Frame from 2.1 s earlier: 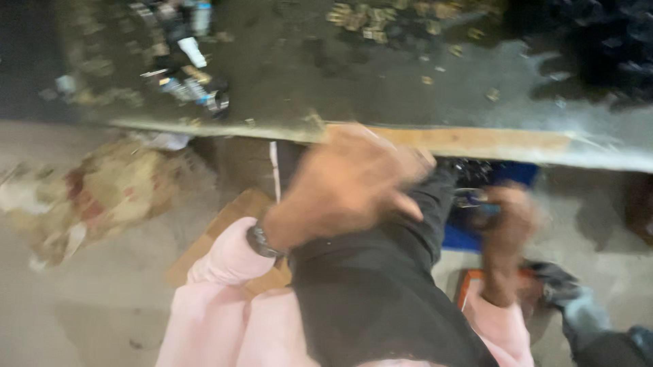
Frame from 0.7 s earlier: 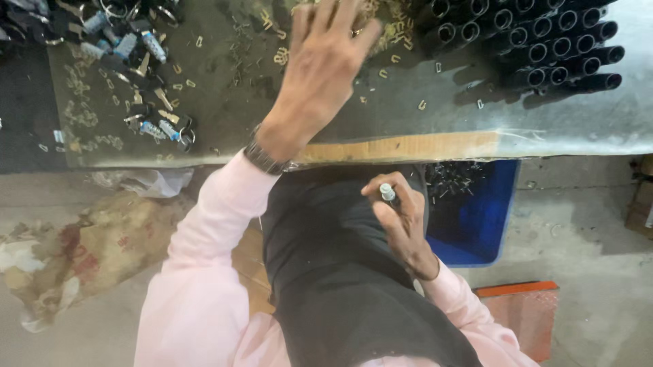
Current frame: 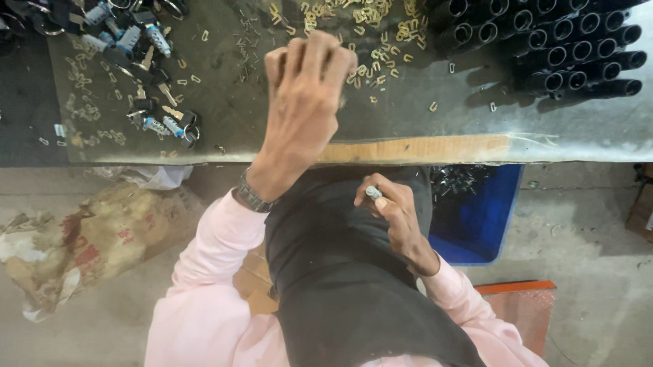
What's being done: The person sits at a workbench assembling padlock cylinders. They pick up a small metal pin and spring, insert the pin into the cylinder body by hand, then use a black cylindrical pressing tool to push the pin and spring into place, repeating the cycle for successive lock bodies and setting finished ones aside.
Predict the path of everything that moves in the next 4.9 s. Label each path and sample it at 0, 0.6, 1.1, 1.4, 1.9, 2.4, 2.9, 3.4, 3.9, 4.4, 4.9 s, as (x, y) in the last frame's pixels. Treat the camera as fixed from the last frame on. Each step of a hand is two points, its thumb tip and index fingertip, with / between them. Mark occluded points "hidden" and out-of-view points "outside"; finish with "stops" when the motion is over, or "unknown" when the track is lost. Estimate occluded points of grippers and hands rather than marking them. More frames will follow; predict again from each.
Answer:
silver lock cylinder with keys: (373, 194) (360, 191) (352, 194) (354, 189) (360, 191) (361, 189) (359, 188) (360, 206) (339, 215) (334, 181) (357, 192)
black tubular lock housing: hidden hidden hidden hidden hidden hidden hidden hidden (520, 74) (479, 105) (415, 197)
left hand: (333, 91)/(353, 62) (330, 166)/(305, 128) (328, 167)/(298, 115) (296, 172)/(285, 165) (332, 187)/(329, 174) (332, 188)/(334, 177) (348, 185)/(346, 177) (355, 209)/(358, 190) (349, 222)/(341, 203) (323, 186)/(341, 161) (349, 200)/(357, 202)
right hand: (381, 203)/(365, 203) (355, 202)/(345, 186) (344, 205)/(338, 183) (347, 201)/(348, 186) (357, 201)/(358, 188) (366, 201)/(366, 188) (358, 200)/(365, 189) (360, 218)/(368, 207) (485, 61)/(518, 41) (462, 124)/(497, 108) (445, 202)/(425, 183)

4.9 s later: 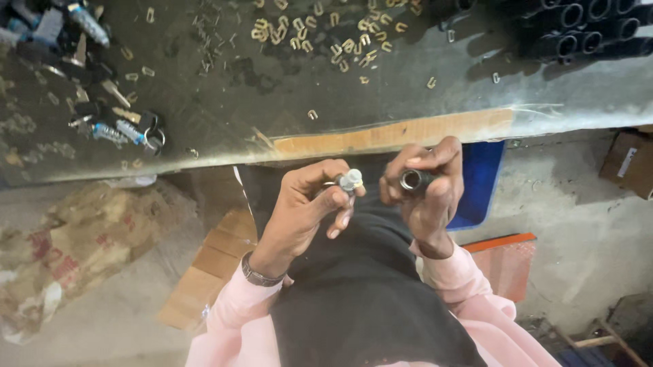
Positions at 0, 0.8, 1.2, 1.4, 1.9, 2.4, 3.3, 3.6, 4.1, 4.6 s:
silver lock cylinder with keys: (349, 181) (379, 192) (448, 185) hidden hidden hidden hidden hidden hidden hidden
black tubular lock housing: (412, 181) (392, 190) (474, 189) hidden hidden hidden hidden hidden hidden hidden
silver lock cylinder with keys: (132, 131) (132, 131) (132, 131) (126, 125) (160, 120) (410, 177) (357, 176) (365, 172) (361, 176) (358, 175)
left hand: (342, 192)/(350, 191) (363, 216)/(370, 205) (302, 182)/(308, 173) (146, 109)/(111, 93) (157, 119)/(148, 114) (326, 171)/(302, 114) (329, 187)/(332, 169) (340, 184)/(336, 171) (338, 186)/(338, 171) (345, 178)/(341, 171)
right hand: (447, 187)/(422, 164) (396, 171)/(394, 184) (496, 168)/(474, 179) (519, 163)/(520, 153) (338, 187)/(327, 157) (415, 186)/(390, 173) (356, 187)/(354, 169) (365, 184)/(362, 171) (367, 188)/(369, 178) (362, 187)/(367, 178)

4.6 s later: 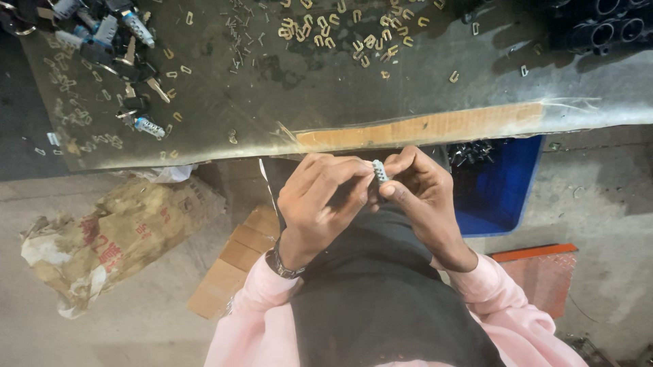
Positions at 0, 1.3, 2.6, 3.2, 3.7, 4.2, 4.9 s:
silver lock cylinder with keys: (380, 172) (373, 186) (401, 185) hidden hidden hidden hidden
black tubular lock housing: hidden outside (416, 182) hidden hidden hidden hidden
silver lock cylinder with keys: hidden hidden hidden hidden (65, 74) (382, 175) (385, 174)
left hand: (366, 173)/(362, 165) (362, 188)/(380, 171) (383, 194)/(385, 188) (110, 83)/(108, 74) (110, 51)/(73, 57) (372, 110)/(359, 54) (329, 180)/(326, 170)
right hand: (383, 184)/(389, 175) outside (424, 155)/(420, 169) (537, 154)/(545, 138) (378, 185)/(387, 162) (385, 186)/(370, 171) (377, 191)/(368, 165)

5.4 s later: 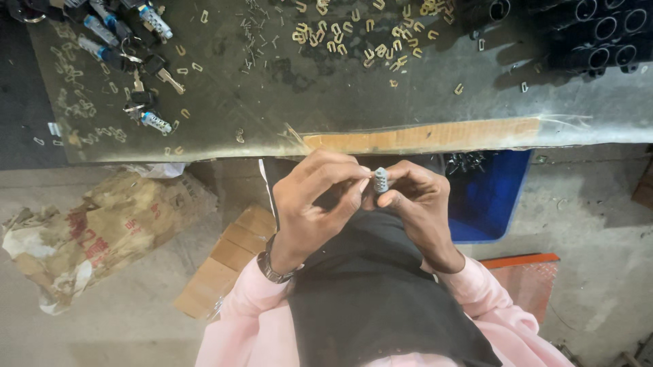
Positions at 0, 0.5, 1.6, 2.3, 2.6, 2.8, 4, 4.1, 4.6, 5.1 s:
silver lock cylinder with keys: (381, 180) (380, 180) (376, 176) (395, 191) (398, 198) (460, 191) hidden hidden hidden hidden
black tubular lock housing: hidden hidden (467, 161) (418, 189) (417, 197) (489, 195) hidden hidden hidden hidden
silver lock cylinder with keys: hidden hidden hidden hidden hidden hidden (436, 188) (443, 195) (411, 158) (386, 165)
left hand: (361, 178)/(362, 169) (369, 181)/(366, 171) (353, 188)/(376, 166) (369, 198)/(376, 187) (397, 202)/(403, 191) (310, 189)/(286, 157) (342, 86)/(309, 23) (348, 94)/(311, 37) (360, 162)/(346, 104) (326, 166)/(331, 149)
right hand: (377, 195)/(378, 182) (375, 194)/(376, 178) (470, 171)/(471, 144) (420, 168)/(422, 170) (423, 172)/(421, 185) (503, 171)/(491, 185) (423, 198)/(412, 168) (423, 198)/(411, 168) (410, 164)/(392, 145) (383, 177)/(390, 158)

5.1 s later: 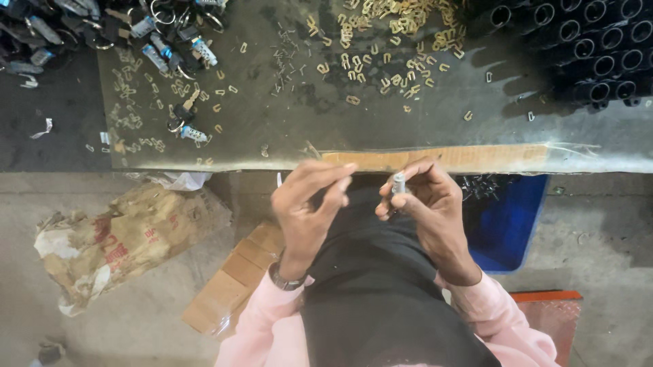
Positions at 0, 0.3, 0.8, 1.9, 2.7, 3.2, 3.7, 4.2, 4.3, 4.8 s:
silver lock cylinder with keys: (398, 185) (412, 186) (399, 187) (399, 190) (378, 195) (371, 187) (384, 192) (407, 200) (410, 202) (408, 212)
black tubular lock housing: hidden hidden hidden hidden (601, 97) (544, 177) (430, 188) (423, 199) (420, 202) (417, 213)
left hand: (342, 182)/(347, 166) (364, 187)/(367, 170) (377, 193)/(373, 179) (388, 193)/(386, 171) (386, 206)/(384, 187) (363, 189)/(379, 168) (374, 198)/(378, 196) (396, 204)/(398, 197) (392, 214)/(401, 204) (399, 212)/(398, 208)
right hand: (395, 195)/(402, 178) (423, 192)/(403, 182) (406, 199)/(404, 188) (402, 200)/(407, 192) (554, 115)/(604, 97) (546, 197)/(560, 167) (457, 171)/(439, 174) (434, 176)/(427, 188) (426, 189)/(425, 185) (412, 187)/(417, 205)

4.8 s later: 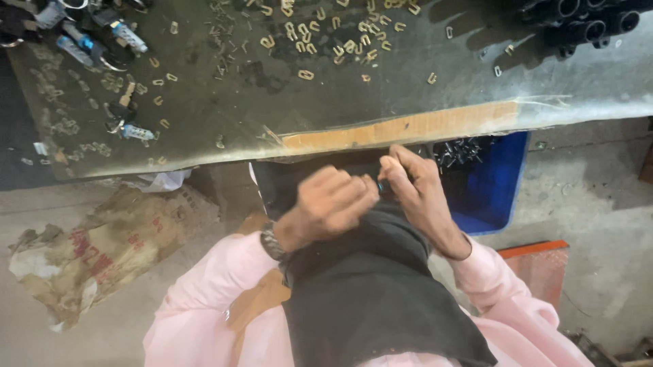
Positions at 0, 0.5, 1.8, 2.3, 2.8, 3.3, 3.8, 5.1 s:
silver lock cylinder with keys: (380, 187) (310, 108) (298, 122) (331, 146) (360, 170) (370, 179) (376, 183) hidden
black tubular lock housing: (392, 186) (387, 90) (368, 95) (368, 95) (368, 95) (368, 95) (368, 95) (368, 100)
black tubular lock housing: hidden hidden hidden (443, 147) (392, 168) (398, 177) (403, 179) hidden
small silver metal clip: hidden hidden (322, 108) (322, 108) (322, 108) (322, 108) (322, 108) (316, 158)
left hand: (372, 188)/(369, 183) (294, 107)/(290, 111) (277, 126)/(295, 136) (319, 156)/(332, 158) (347, 175)/(353, 175) (360, 183)/(352, 182) (364, 187)/(355, 182) (311, 159)/(308, 152)
right hand: (384, 159)/(392, 178) (381, 78)/(380, 77) outside (451, 164)/(460, 126) (410, 158)/(408, 145) (409, 157)/(408, 161) (413, 154)/(415, 164) (361, 115)/(358, 78)

